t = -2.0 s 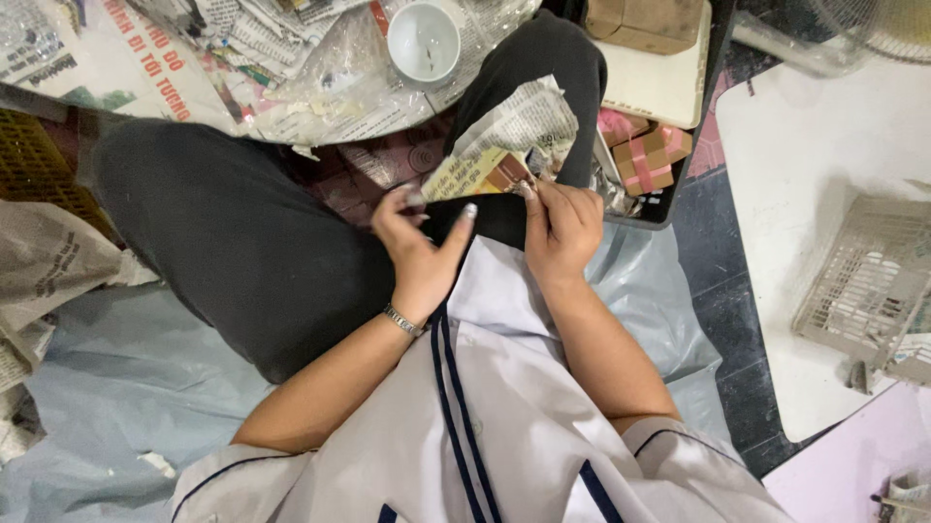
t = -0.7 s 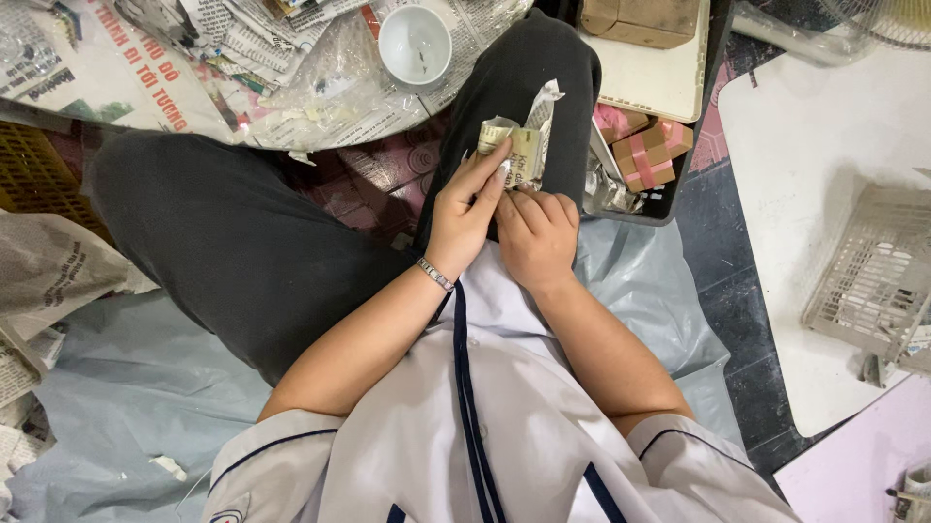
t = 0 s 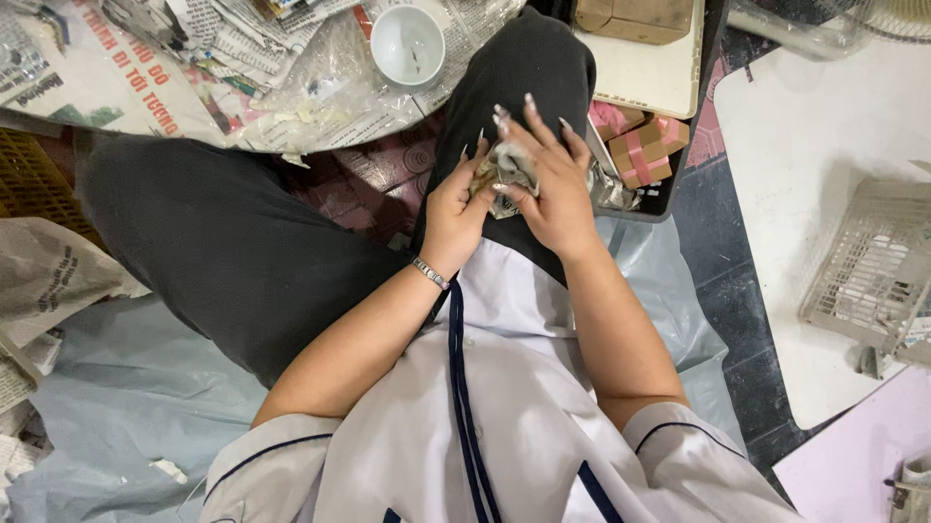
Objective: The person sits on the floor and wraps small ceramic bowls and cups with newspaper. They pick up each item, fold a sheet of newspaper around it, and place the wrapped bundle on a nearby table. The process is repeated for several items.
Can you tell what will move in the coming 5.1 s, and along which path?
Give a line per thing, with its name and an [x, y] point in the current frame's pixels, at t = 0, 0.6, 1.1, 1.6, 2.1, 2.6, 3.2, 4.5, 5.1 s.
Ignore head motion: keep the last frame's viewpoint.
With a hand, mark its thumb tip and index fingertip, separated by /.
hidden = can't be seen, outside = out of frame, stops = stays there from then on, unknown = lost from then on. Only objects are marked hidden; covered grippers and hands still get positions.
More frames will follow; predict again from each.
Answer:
small item wrapped in yellowish newspaper: [509, 177] [496, 189] [492, 187] [502, 186] [490, 188] [496, 185] [498, 217] [490, 287] [410, 210]
left hand: [494, 184]/[491, 152] [497, 187]/[503, 162] [482, 168]/[485, 152] [487, 151]/[495, 151] [482, 152]/[496, 154] [479, 168]/[492, 160] [470, 164]/[471, 205] [491, 260]/[536, 276] [257, 189]/[345, 133]
right hand: [498, 190]/[500, 132] [496, 204]/[486, 166] [495, 176]/[476, 150] [517, 213]/[518, 184] [502, 214]/[497, 192] [500, 195]/[507, 176] [475, 235]/[515, 200] [476, 317]/[463, 274] [381, 236]/[373, 207]

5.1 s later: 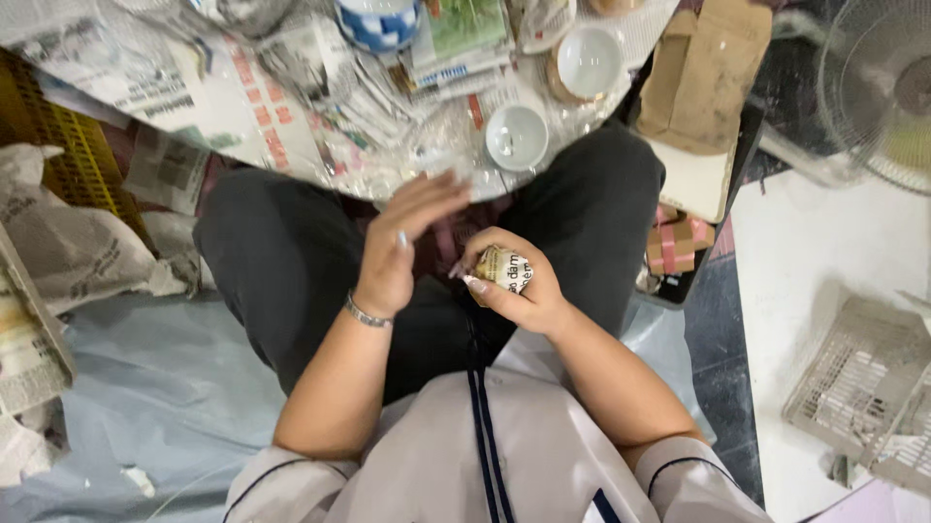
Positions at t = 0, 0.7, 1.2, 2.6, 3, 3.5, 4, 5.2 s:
small item wrapped in yellowish newspaper: [503, 269] [438, 240] [406, 222] [530, 55] [517, 74] stops
left hand: [413, 243]/[474, 199] [455, 229]/[455, 211] [379, 200]/[411, 196] [355, 170]/[430, 145] [372, 170]/[426, 151] [390, 171]/[434, 156] [395, 170]/[436, 159] [339, 129]/[265, 79]
right hand: [474, 288]/[469, 260] [457, 234]/[426, 227] [419, 257]/[422, 244] [527, 50]/[532, 33] [489, 101]/[520, 46] [489, 105]/[511, 23] [527, 80]/[538, 68] [502, 73]/[532, 67]

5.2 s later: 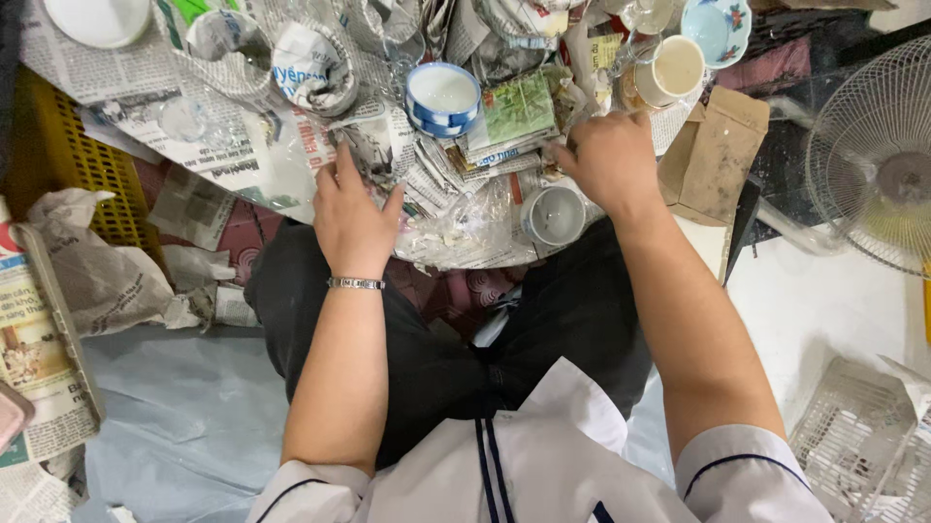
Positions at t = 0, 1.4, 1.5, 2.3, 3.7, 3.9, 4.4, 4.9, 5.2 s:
newspaper sheet with green print: [512, 110] [504, 222] [505, 229] [568, 223] [567, 242] [568, 238] [611, 256] [595, 257] [583, 280]
clear stemmed glass: [182, 119] [182, 119] [182, 119] [182, 119] [182, 119] [182, 119] [182, 119] [197, 134] [212, 182]
left hand: [401, 187]/[342, 141] [469, 217]/[462, 223] [458, 208]/[457, 206] [536, 336]/[560, 290] [453, 220]/[456, 228] [454, 213]/[456, 226] [335, 199]/[311, 174] [222, 137]/[191, 132] [217, 190]/[202, 202]
right hand: [551, 148]/[577, 144] [546, 226]/[524, 224] [573, 224]/[539, 213] [647, 184]/[603, 163] [695, 230]/[682, 217] [694, 231]/[682, 219] [664, 256]/[666, 231] [642, 264]/[646, 241] [631, 273]/[636, 235]

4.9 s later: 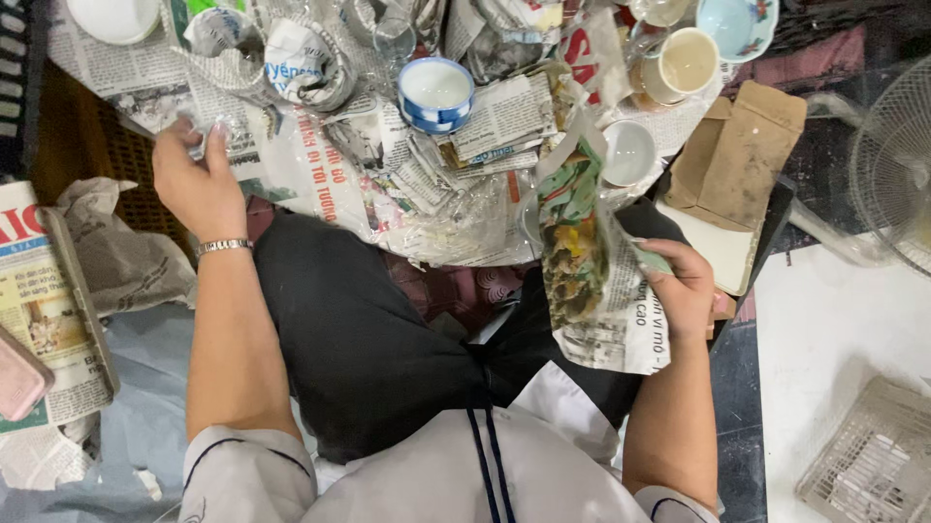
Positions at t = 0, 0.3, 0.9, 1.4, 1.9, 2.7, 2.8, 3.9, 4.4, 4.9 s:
newspaper sheet with green print: [599, 261] [588, 286] [648, 373] [640, 364] [596, 335] [640, 346] [639, 331] [610, 363] [603, 345] [591, 368]
clear stemmed glass: [201, 134] [211, 182] outside [613, 452] [514, 381] [612, 399] [606, 391] hidden [241, 164] [258, 139]
left hand: [224, 136]/[194, 132] [212, 188]/[198, 199] [625, 521]/[619, 487] [571, 410]/[573, 403] [503, 371]/[489, 366] [607, 396]/[590, 379] [600, 387]/[586, 373] [547, 330]/[549, 323] [251, 168]/[239, 171] [386, 257]/[341, 221]
right hand: [643, 271]/[648, 247] [628, 280]/[634, 241] [660, 374]/[639, 350] [690, 344]/[662, 321] [669, 323]/[663, 303] [714, 290]/[711, 258] [707, 275]/[718, 238] [602, 402]/[600, 383] [591, 392]/[600, 380] [589, 419]/[593, 397]

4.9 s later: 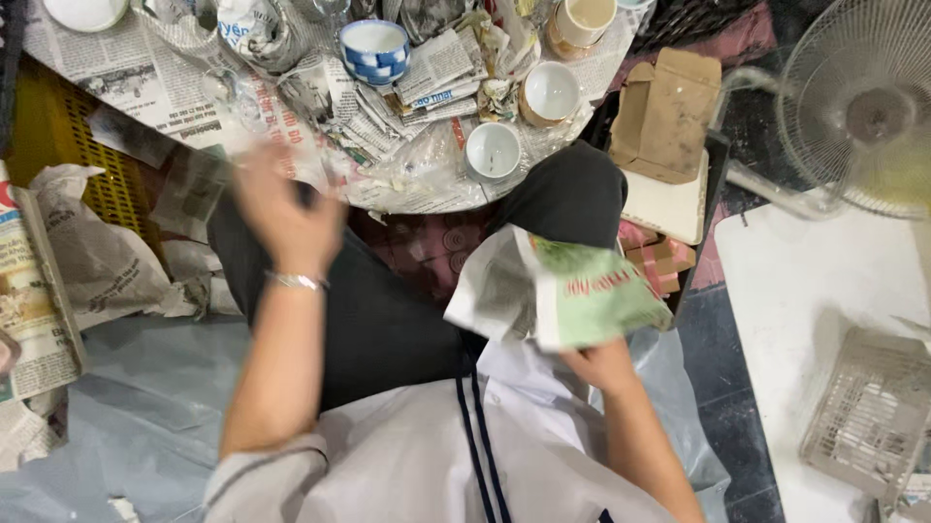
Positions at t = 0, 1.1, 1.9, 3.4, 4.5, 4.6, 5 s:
newspaper sheet with green print: [553, 291] [524, 209] [517, 215] [538, 217] [519, 246] [521, 243] [539, 249]
red cup with cream interior: hidden outside outside hidden [552, 254] stops
left hand: [345, 180]/[302, 147] [483, 221]/[474, 229] [485, 227]/[472, 231] [493, 265]/[515, 246] [468, 235]/[461, 210] [499, 268]/[500, 234] [534, 290]/[543, 262]
right hand: [557, 340]/[557, 317] outside outside unknown

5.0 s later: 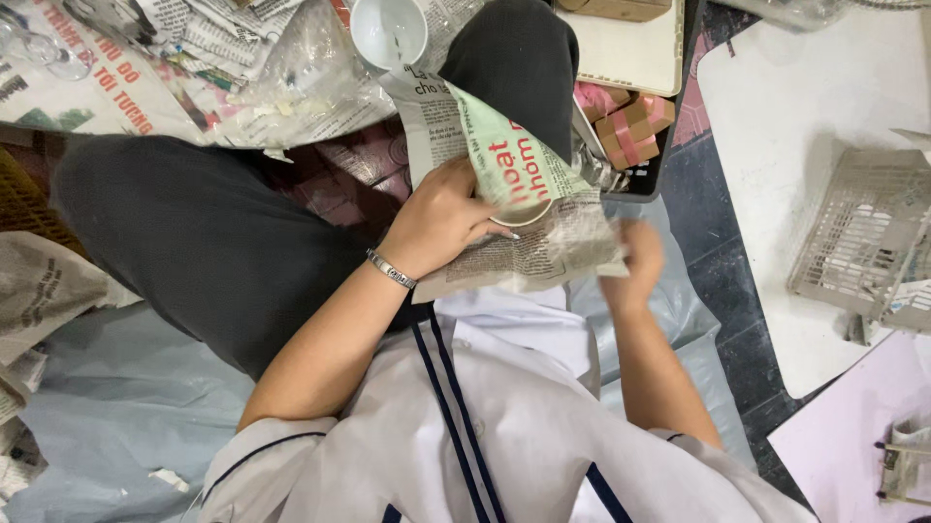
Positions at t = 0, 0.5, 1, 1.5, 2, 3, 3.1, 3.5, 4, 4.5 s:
newspaper sheet with green print: [502, 189] [486, 158] [475, 151] [474, 126] [479, 120] [482, 136] [483, 140] [492, 158] [505, 166] [500, 180]
red cup with cream interior: [519, 200] [508, 209] [504, 185] [515, 186] [515, 183] hidden hidden hidden hidden hidden
left hand: [505, 239]/[509, 204] [489, 230]/[488, 193] [443, 299]/[449, 225] [509, 193]/[496, 186] [510, 171]/[512, 130] [484, 231]/[489, 224] [471, 228]/[475, 228] [461, 222]/[476, 207] [477, 190]/[455, 147] [481, 191]/[463, 143]
right hand: [597, 238]/[604, 231] [536, 240]/[527, 226] [531, 218]/[517, 205] [505, 248]/[525, 212] [503, 226]/[513, 207] [548, 198]/[536, 165] [535, 216]/[522, 189] [512, 241]/[514, 223] [492, 253]/[490, 235] [499, 210]/[496, 160]

